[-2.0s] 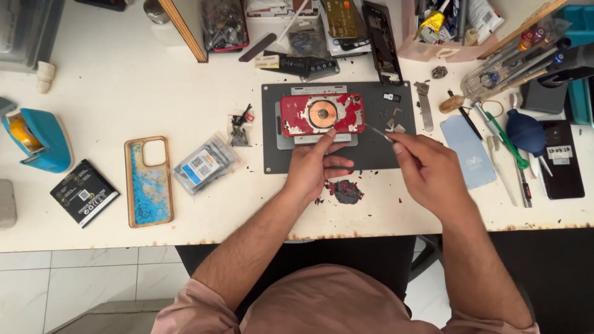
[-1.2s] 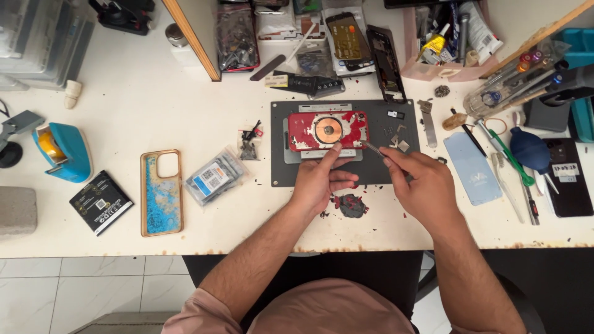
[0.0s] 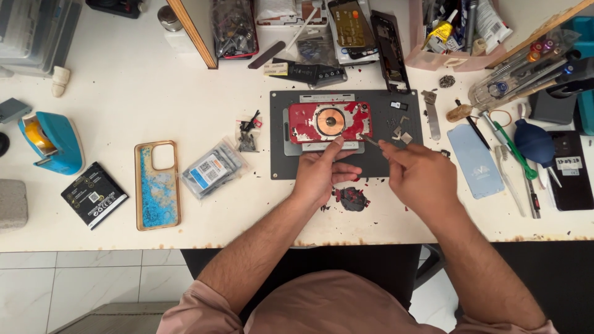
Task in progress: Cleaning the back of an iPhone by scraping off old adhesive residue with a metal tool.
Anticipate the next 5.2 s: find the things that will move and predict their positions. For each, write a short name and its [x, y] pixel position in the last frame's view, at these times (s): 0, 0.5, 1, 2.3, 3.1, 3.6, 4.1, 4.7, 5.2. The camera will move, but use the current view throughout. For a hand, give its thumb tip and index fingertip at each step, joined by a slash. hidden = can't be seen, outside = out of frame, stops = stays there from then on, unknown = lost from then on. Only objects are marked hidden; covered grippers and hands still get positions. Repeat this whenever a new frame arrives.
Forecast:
right hand: [392, 155]/[383, 148] [394, 161]/[381, 149] [395, 160]/[382, 148] [392, 165]/[378, 146] [389, 165]/[377, 144] [392, 162]/[378, 144] [387, 167]/[375, 147] [383, 158]/[376, 146] [392, 163]/[378, 148]

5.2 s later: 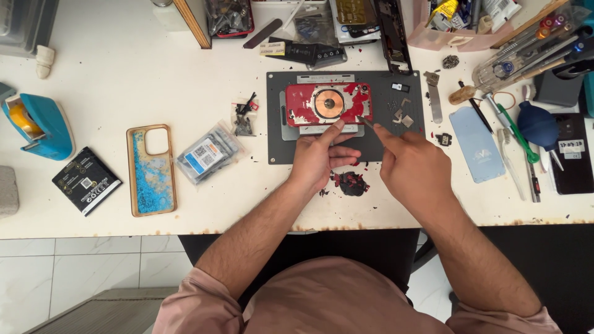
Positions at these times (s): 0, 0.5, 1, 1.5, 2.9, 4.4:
right hand: [393, 147]/[379, 131] [390, 152]/[375, 131] [393, 148]/[378, 128] [389, 138]/[382, 129] [387, 127]/[376, 123] [382, 127]/[373, 125]

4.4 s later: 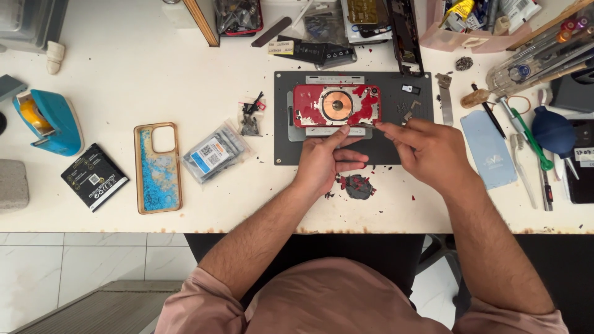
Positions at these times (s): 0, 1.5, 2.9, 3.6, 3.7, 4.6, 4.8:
metal scalpel: [374, 126] [382, 126] [383, 135] [380, 127] [379, 127] [372, 129] [371, 129]
left hand: [348, 127]/[356, 138] [334, 137]/[339, 141] [331, 136]/[333, 145] [336, 127]/[338, 141] [338, 127]/[341, 144] stops
right hand: [391, 131]/[381, 129] [406, 132]/[392, 127] [394, 137]/[388, 133] [394, 135]/[387, 128] [395, 136]/[387, 129] [395, 144]/[377, 135] [397, 145]/[377, 135]

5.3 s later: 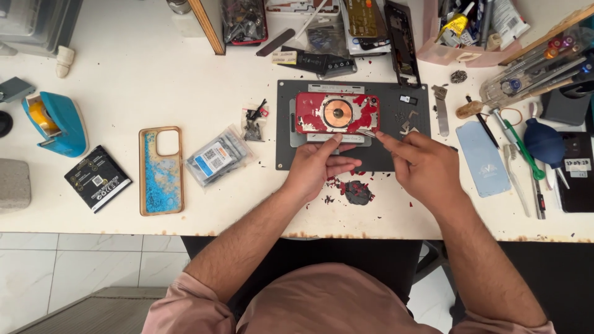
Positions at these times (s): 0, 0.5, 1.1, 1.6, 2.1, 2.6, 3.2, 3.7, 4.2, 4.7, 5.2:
metal scalpel: [373, 135] [369, 136] [367, 139] [367, 139] [374, 141] [373, 143] [373, 143] [378, 142] [381, 138] [379, 138] [385, 131]
right hand: [397, 146]/[380, 139] [391, 147]/[374, 141] [392, 155]/[372, 143] [389, 152]/[372, 143] [380, 147]/[380, 142] [375, 148]/[380, 148] [375, 149]/[379, 146] [383, 147]/[387, 142] [387, 142]/[387, 138] [386, 142]/[388, 139] [393, 136]/[394, 131]

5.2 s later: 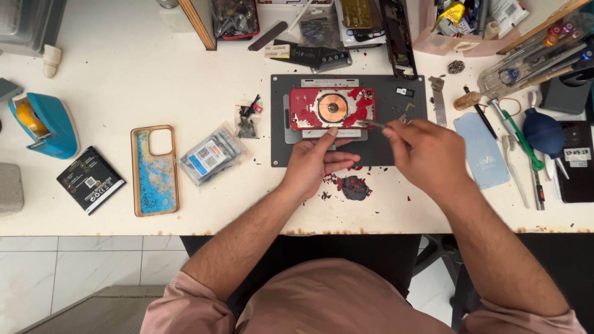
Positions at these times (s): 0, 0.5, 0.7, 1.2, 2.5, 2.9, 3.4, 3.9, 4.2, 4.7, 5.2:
metal scalpel: [381, 126] [374, 128] [397, 132] [428, 173] stops
small wooden-handled brush: [467, 100] [467, 100] [467, 100] [467, 100] [387, 123] [380, 128] [381, 127] [380, 128] [379, 129] [382, 127] [446, 91]
left hand: [337, 131]/[345, 143] [338, 128]/[347, 141] [334, 127]/[346, 142] [344, 152]/[349, 157] [312, 138]/[316, 150] [316, 137]/[323, 145] [315, 138]/[324, 145] [316, 140]/[324, 146] [317, 141]/[323, 149] [317, 144]/[324, 148] [326, 147]/[327, 149]
right hand: [389, 131]/[391, 126] [389, 139]/[382, 132] [401, 137]/[400, 126] [427, 164]/[443, 158] [383, 129]/[388, 112] [384, 127]/[380, 121] [381, 125]/[379, 122] [382, 123]/[379, 119] [380, 125]/[376, 122] [382, 124]/[382, 120] [442, 104]/[460, 87]

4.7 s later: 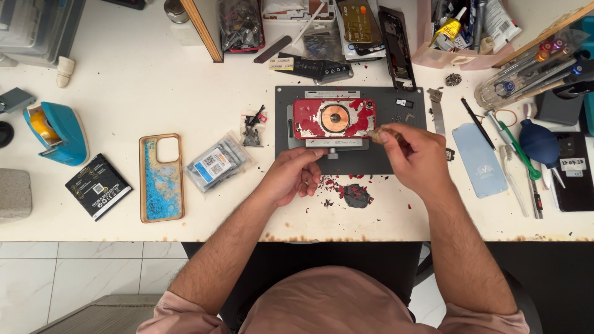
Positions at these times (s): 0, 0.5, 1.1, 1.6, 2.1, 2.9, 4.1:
metal scalpel: [428, 180] [428, 180] [428, 180] [427, 181] [430, 177] [380, 146] [370, 144]
small wooden-handled brush: [382, 135] [444, 102] [462, 104] stops
left hand: [320, 152]/[326, 156] [329, 155]/[329, 157] [330, 143]/[332, 149] [331, 142]/[335, 151] [335, 139]/[344, 152] [339, 141]/[347, 154] [342, 141]/[348, 151]
right hand: [383, 133]/[382, 129] [440, 114]/[457, 98] [449, 110]/[464, 98] [434, 190]/[434, 175] [432, 194]/[431, 184] [389, 156]/[384, 146] [392, 169]/[377, 150]

